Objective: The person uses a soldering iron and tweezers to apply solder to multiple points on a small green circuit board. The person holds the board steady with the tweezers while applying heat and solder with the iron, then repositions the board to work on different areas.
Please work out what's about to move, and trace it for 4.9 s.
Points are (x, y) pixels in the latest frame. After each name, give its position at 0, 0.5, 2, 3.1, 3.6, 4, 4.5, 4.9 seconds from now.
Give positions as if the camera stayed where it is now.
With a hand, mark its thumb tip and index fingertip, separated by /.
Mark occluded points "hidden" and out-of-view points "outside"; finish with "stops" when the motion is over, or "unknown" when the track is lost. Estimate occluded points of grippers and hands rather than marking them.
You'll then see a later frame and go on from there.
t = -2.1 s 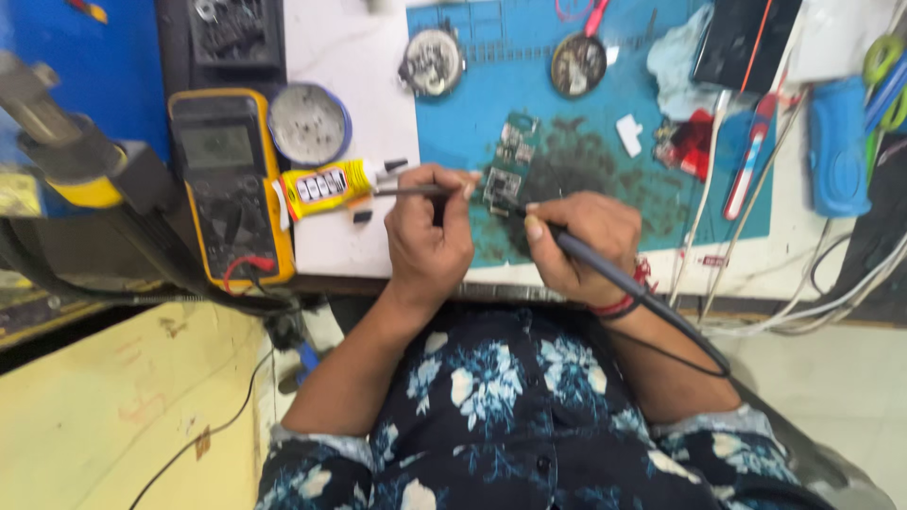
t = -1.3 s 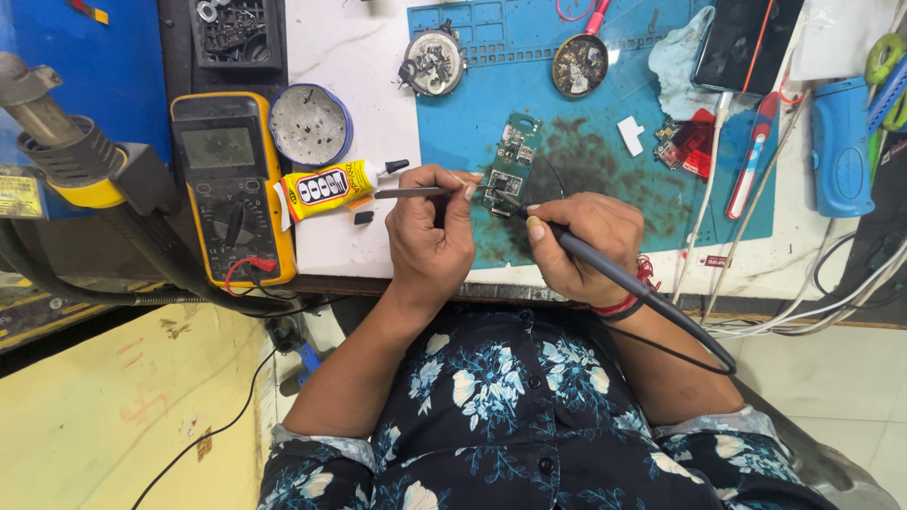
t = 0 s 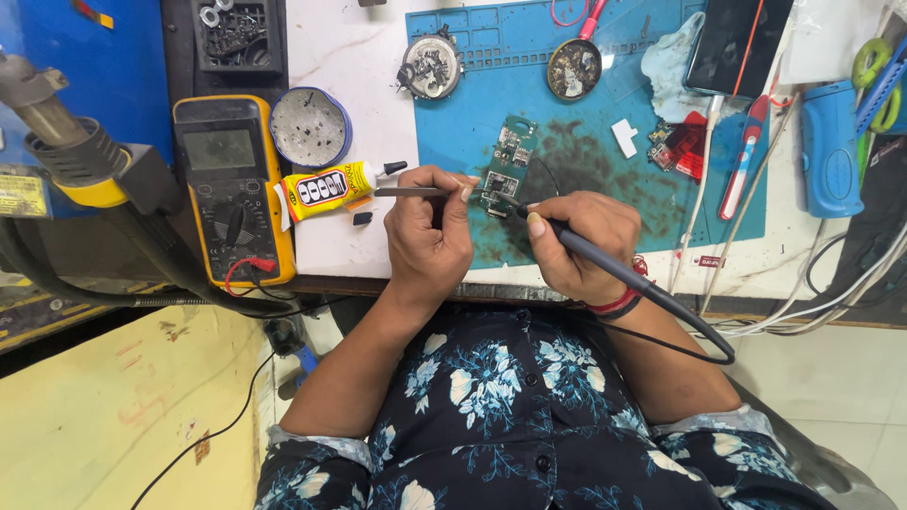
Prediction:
dark grey soldering iron: (590, 252) (549, 232) (537, 205) (544, 192) stops
metal tweezers: (425, 191) (390, 174) (384, 155) (380, 149) stops
left hand: (466, 185)/(449, 180) (430, 172)/(414, 165) (421, 153)/(406, 148) (420, 148)/(404, 140) stops
right hand: (534, 210)/(539, 210) (485, 199)/(489, 199) (489, 177)/(493, 173) (493, 156)/(499, 159) stops

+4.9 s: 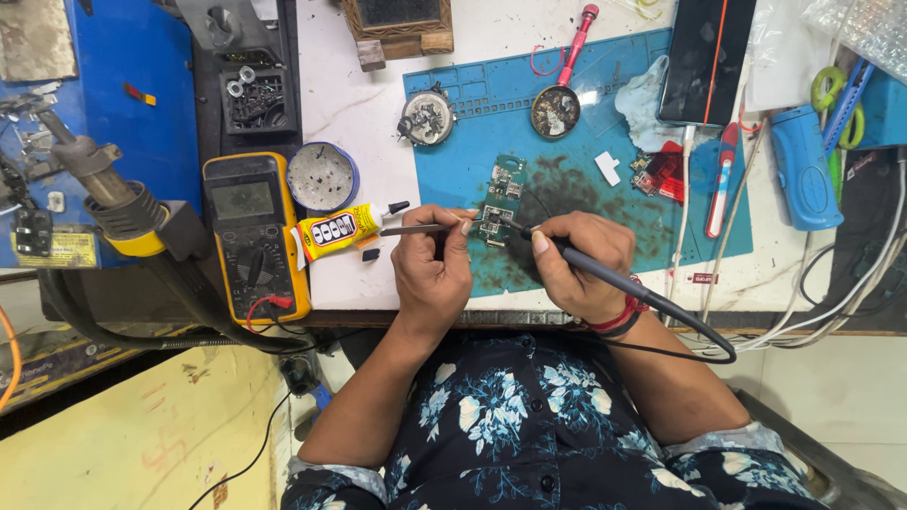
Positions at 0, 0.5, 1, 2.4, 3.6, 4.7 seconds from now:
dark grey soldering iron: (588, 264) (594, 270) (587, 273) (585, 273) (584, 245) (585, 265)
right hand: (538, 233)/(543, 235) (547, 241)/(555, 234) (541, 245)/(550, 245) (540, 245)/(547, 245) (541, 231)/(562, 216) (537, 237)/(547, 236)

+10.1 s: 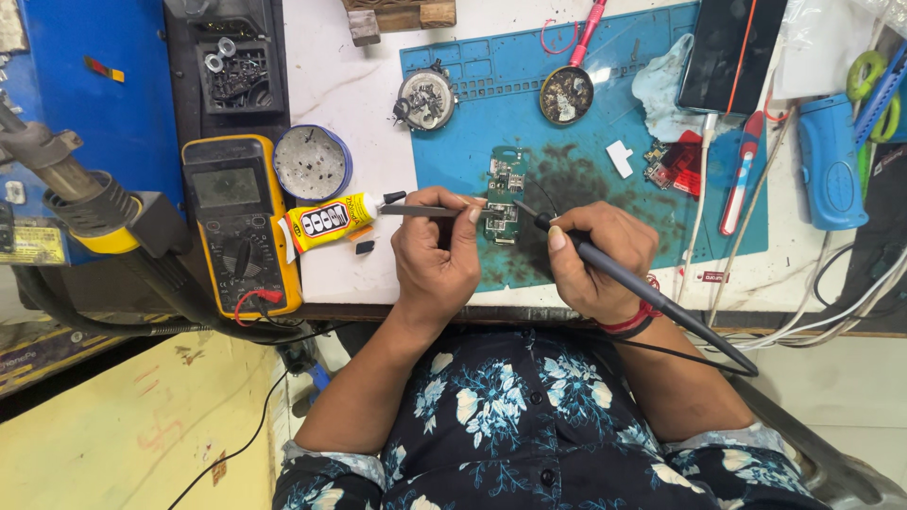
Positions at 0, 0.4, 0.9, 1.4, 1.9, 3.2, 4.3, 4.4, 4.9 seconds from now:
dark grey soldering iron: (602, 262) (601, 256) (544, 230) (571, 227) (582, 274) (578, 274) stops
right hand: (555, 226)/(563, 226) (559, 223)/(566, 216) (504, 240)/(524, 187) (537, 223)/(564, 178) (533, 243)/(537, 234) (532, 242)/(537, 235) (530, 241)/(535, 234) (531, 241)/(535, 234) (531, 231)/(531, 213)

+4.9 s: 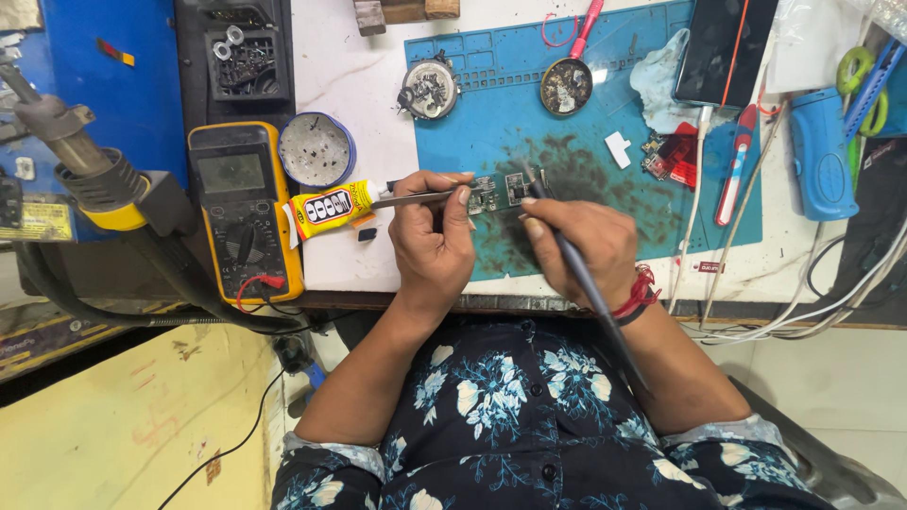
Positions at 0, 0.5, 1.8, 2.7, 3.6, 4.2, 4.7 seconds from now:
dark grey soldering iron: (574, 261) (550, 243) (571, 243) (602, 238) (591, 241) stops
metal tweezers: (427, 197) (431, 193) (288, 189) (432, 204) stops
left hand: (464, 192)/(447, 184) (465, 188)/(448, 182) (314, 163)/(312, 167) (470, 196)/(455, 190) stops
right hand: (532, 220)/(532, 202) (518, 216)/(525, 190) (530, 223)/(543, 193) (554, 210)/(557, 210) (542, 213)/(550, 210) stops

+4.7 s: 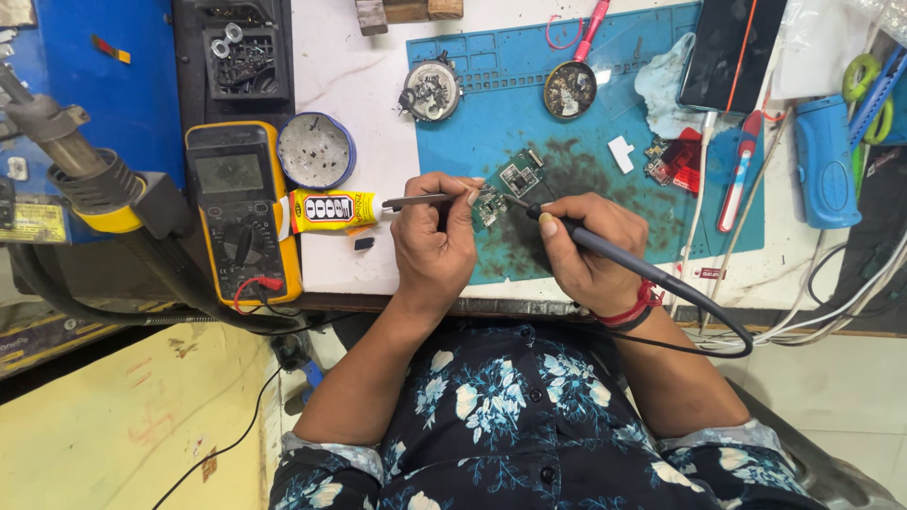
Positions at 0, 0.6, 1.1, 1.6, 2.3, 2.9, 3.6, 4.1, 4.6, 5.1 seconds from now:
dark grey soldering iron: (595, 244) (592, 247) (590, 248) (591, 246) (594, 249) (590, 252) (589, 255) (598, 254) (609, 256) (607, 244)
right hand: (543, 216)/(551, 211) (543, 219)/(548, 214) (539, 218)/(545, 216) (541, 216)/(546, 213) (548, 214)/(553, 211) (540, 221)/(546, 218) (540, 224)/(545, 224) (550, 223)/(555, 223) (561, 220)/(570, 227) (546, 212)/(571, 200)

